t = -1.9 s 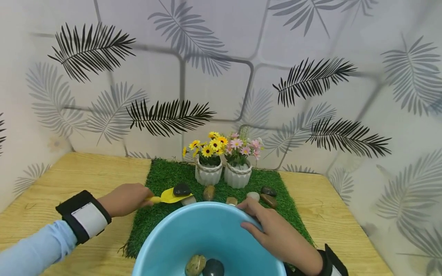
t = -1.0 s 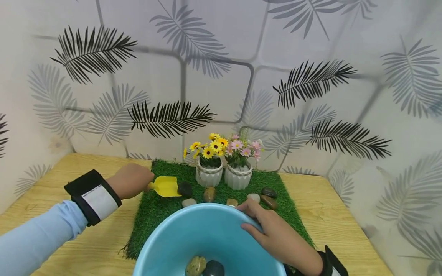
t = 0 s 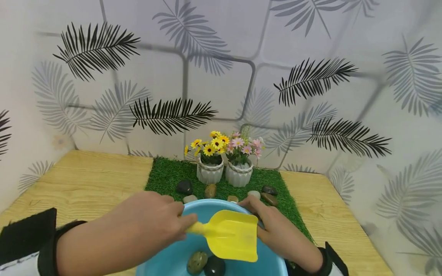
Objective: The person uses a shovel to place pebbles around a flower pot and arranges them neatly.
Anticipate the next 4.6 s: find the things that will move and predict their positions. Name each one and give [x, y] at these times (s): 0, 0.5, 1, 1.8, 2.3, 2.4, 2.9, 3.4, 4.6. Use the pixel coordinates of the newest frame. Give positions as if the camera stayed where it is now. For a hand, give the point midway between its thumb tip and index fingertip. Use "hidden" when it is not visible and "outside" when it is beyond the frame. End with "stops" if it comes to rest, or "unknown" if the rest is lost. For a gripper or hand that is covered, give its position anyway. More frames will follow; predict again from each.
yellow plastic shovel: [222, 233] [209, 258] [209, 272] [220, 275] [221, 269] [222, 269] [224, 264] [218, 251] [194, 182]
dark brown pebble: hidden hidden hidden hidden hidden hidden [256, 270] [248, 257] [217, 178]
left hand: [189, 221] [186, 254] [193, 266] outside [199, 267] [199, 267] [198, 262] [185, 249] [174, 188]

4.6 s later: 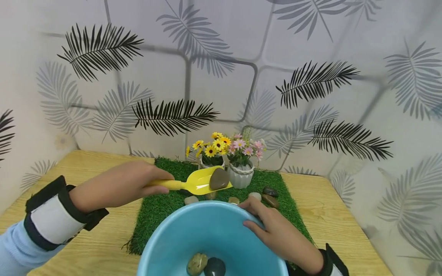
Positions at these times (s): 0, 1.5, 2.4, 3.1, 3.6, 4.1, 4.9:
yellow plastic shovel: [196, 183] [175, 189] [188, 181] [207, 269] [209, 275] stops
dark brown pebble: [219, 179] [190, 189] hidden [200, 189] stops
left hand: [176, 189] [165, 189] [165, 188] [179, 266] outside unknown

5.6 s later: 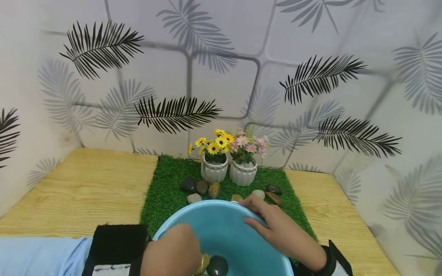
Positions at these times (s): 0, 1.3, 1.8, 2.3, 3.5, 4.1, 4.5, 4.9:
yellow plastic shovel: hidden hidden hidden hidden [228, 262] [195, 195] [181, 177] [167, 175]
off-white pebble: hidden hidden hidden hidden [257, 269] [222, 197] [204, 177] [182, 173]

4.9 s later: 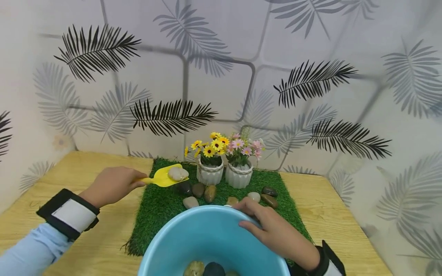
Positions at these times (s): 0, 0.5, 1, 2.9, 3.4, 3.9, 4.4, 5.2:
yellow plastic shovel: [162, 178] [156, 176] [155, 169] hidden hidden [226, 272] [225, 269] [229, 266]
gray-beige oval pebble: hidden hidden hidden outside outside [245, 274] [251, 272] [263, 271]
left hand: [155, 178] [150, 177] [146, 172] unknown

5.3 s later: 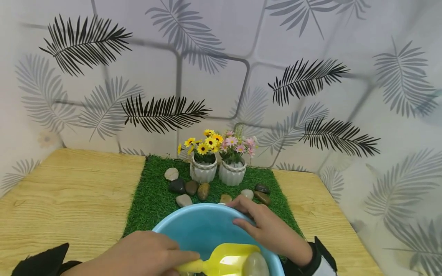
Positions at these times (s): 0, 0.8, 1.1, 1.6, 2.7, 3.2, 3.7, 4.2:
yellow plastic shovel: [221, 262] [187, 197] [186, 182] [202, 187] [190, 178] [212, 274] outside outside
gray-beige oval pebble: [256, 265] [217, 192] [208, 178] [217, 185] [221, 185] stops
left hand: [198, 260] [161, 195] [174, 181] [193, 187] [168, 190] outside outside outside

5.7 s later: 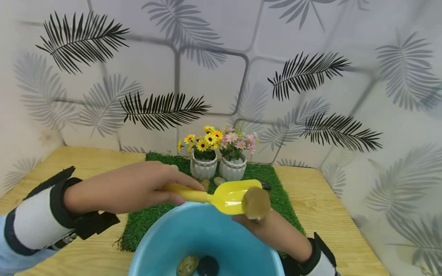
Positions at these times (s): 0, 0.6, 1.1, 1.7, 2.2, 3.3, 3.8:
yellow plastic shovel: [225, 198] [242, 166] [245, 188] [248, 195] [252, 188] [250, 144] [258, 138]
tan pebble: [256, 203] [263, 166] [262, 192] [262, 200] hidden [260, 210] [260, 210]
left hand: [200, 194] [227, 168] [232, 187] [234, 191] [235, 183] [233, 168] [214, 194]
right hand: [234, 208] [228, 205] [228, 205] [229, 205] [229, 206] [231, 156] [243, 159]

